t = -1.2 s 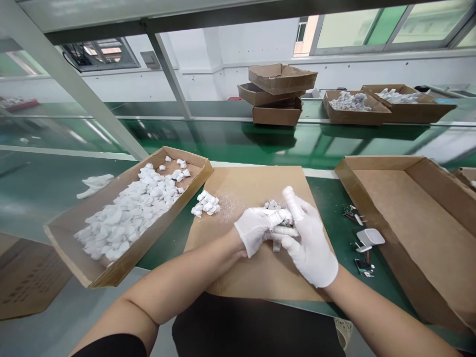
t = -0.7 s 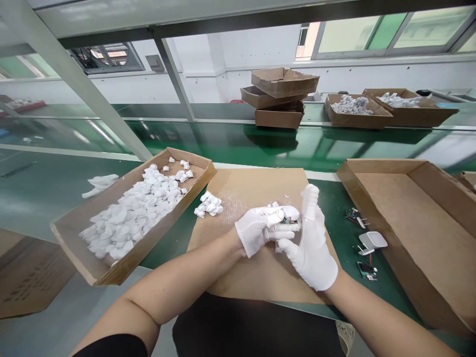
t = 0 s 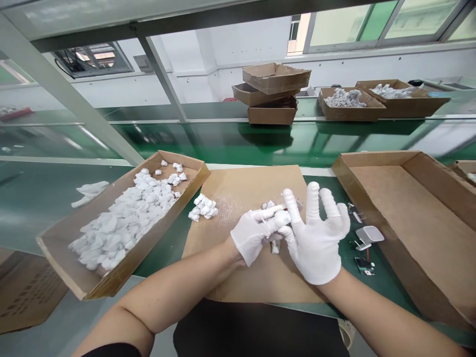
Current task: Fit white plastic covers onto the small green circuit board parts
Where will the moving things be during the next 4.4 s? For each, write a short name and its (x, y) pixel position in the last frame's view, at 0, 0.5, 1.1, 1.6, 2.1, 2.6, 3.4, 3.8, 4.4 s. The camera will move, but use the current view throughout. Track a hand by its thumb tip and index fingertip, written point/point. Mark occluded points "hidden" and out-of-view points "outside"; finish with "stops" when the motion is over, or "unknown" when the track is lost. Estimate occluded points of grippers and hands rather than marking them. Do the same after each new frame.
green circuit board with white plug cover: (283, 217) (285, 220) (286, 221) (287, 221) (284, 220) (283, 219) (276, 219) (259, 183) hidden
left hand: (289, 217)/(296, 209) (291, 222)/(296, 220) (292, 223)/(297, 222) (289, 224)/(298, 218) (286, 214)/(290, 230) (288, 216)/(292, 227) (283, 210)/(280, 216) (263, 191)/(256, 180) unknown
right hand: (279, 221)/(286, 192) (281, 229)/(291, 196) (281, 235)/(300, 189) (287, 226)/(296, 220) (282, 228)/(282, 206) (289, 216)/(279, 209) (267, 233)/(272, 199) (291, 210)/(300, 181) (293, 211)/(283, 198)

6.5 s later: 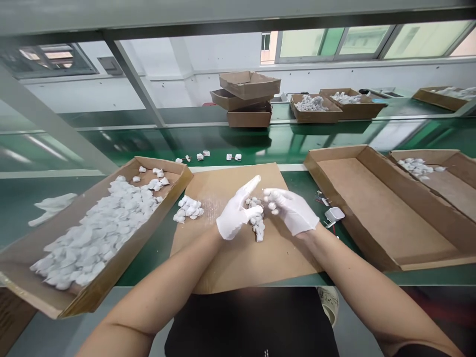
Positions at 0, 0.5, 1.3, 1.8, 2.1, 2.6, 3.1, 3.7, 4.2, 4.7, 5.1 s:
green circuit board with white plug cover: (323, 198) (299, 195) (253, 188) (264, 196) (265, 202) (255, 187) (257, 189) (252, 187) (253, 189) (262, 200) (263, 202)

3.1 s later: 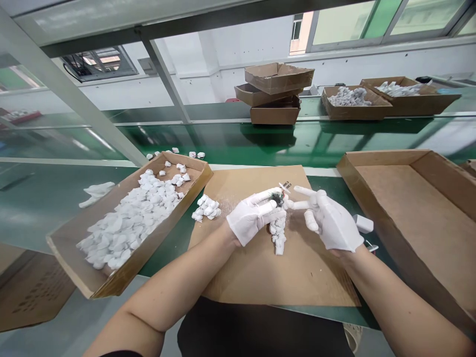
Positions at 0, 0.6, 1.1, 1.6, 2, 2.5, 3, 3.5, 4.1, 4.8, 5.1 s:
green circuit board with white plug cover: (280, 195) (275, 192) (276, 196) (288, 211) (288, 212) (283, 209) (280, 213) (289, 220) (285, 212) stops
left hand: (280, 203)/(284, 194) (269, 195)/(272, 182) (273, 193)/(279, 197) (289, 208)/(294, 216) (288, 213)/(296, 215) (289, 212)/(294, 213) (288, 208)/(293, 216) (290, 217)/(293, 234) (290, 209)/(300, 209) (295, 221)/(300, 210) (294, 223)/(293, 226)
right hand: (315, 188)/(296, 189) (308, 194)/(301, 186) (305, 195)/(301, 182) (294, 210)/(288, 196) (295, 209)/(290, 194) (293, 209)/(287, 191) (287, 223)/(281, 191) (283, 228)/(276, 204) (278, 233)/(297, 184) (290, 219)/(286, 195) (291, 218)/(282, 201)

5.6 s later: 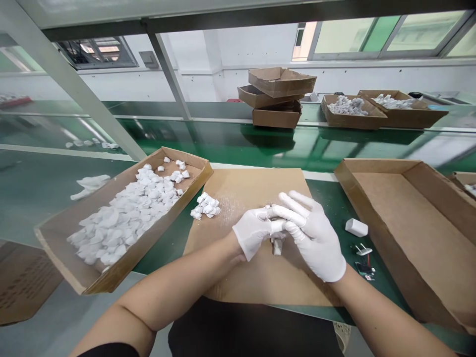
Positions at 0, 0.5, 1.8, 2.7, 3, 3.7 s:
left hand: (295, 222)/(296, 225) (294, 221)/(294, 231) (288, 216)/(290, 227) (288, 209)/(290, 220) (293, 212)/(293, 222) (275, 196)/(289, 220)
right hand: (287, 223)/(273, 206) (276, 231)/(272, 202) (279, 221)/(276, 206) (289, 214)/(279, 202) (293, 211)/(279, 203) (275, 227)/(275, 199)

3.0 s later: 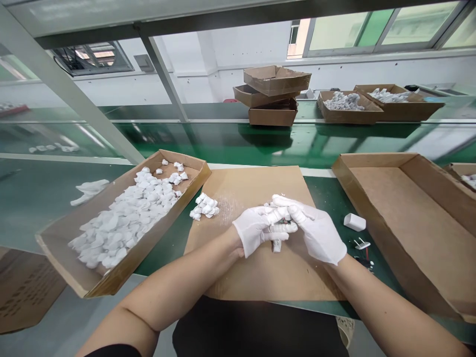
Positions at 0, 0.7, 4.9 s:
green circuit board with white plug cover: (284, 214) (279, 212) (213, 151)
left hand: (290, 209)/(290, 219) (271, 194)/(286, 217) (245, 197)/(244, 192)
right hand: (289, 208)/(276, 201) (273, 224)/(272, 197) (365, 190)/(356, 184)

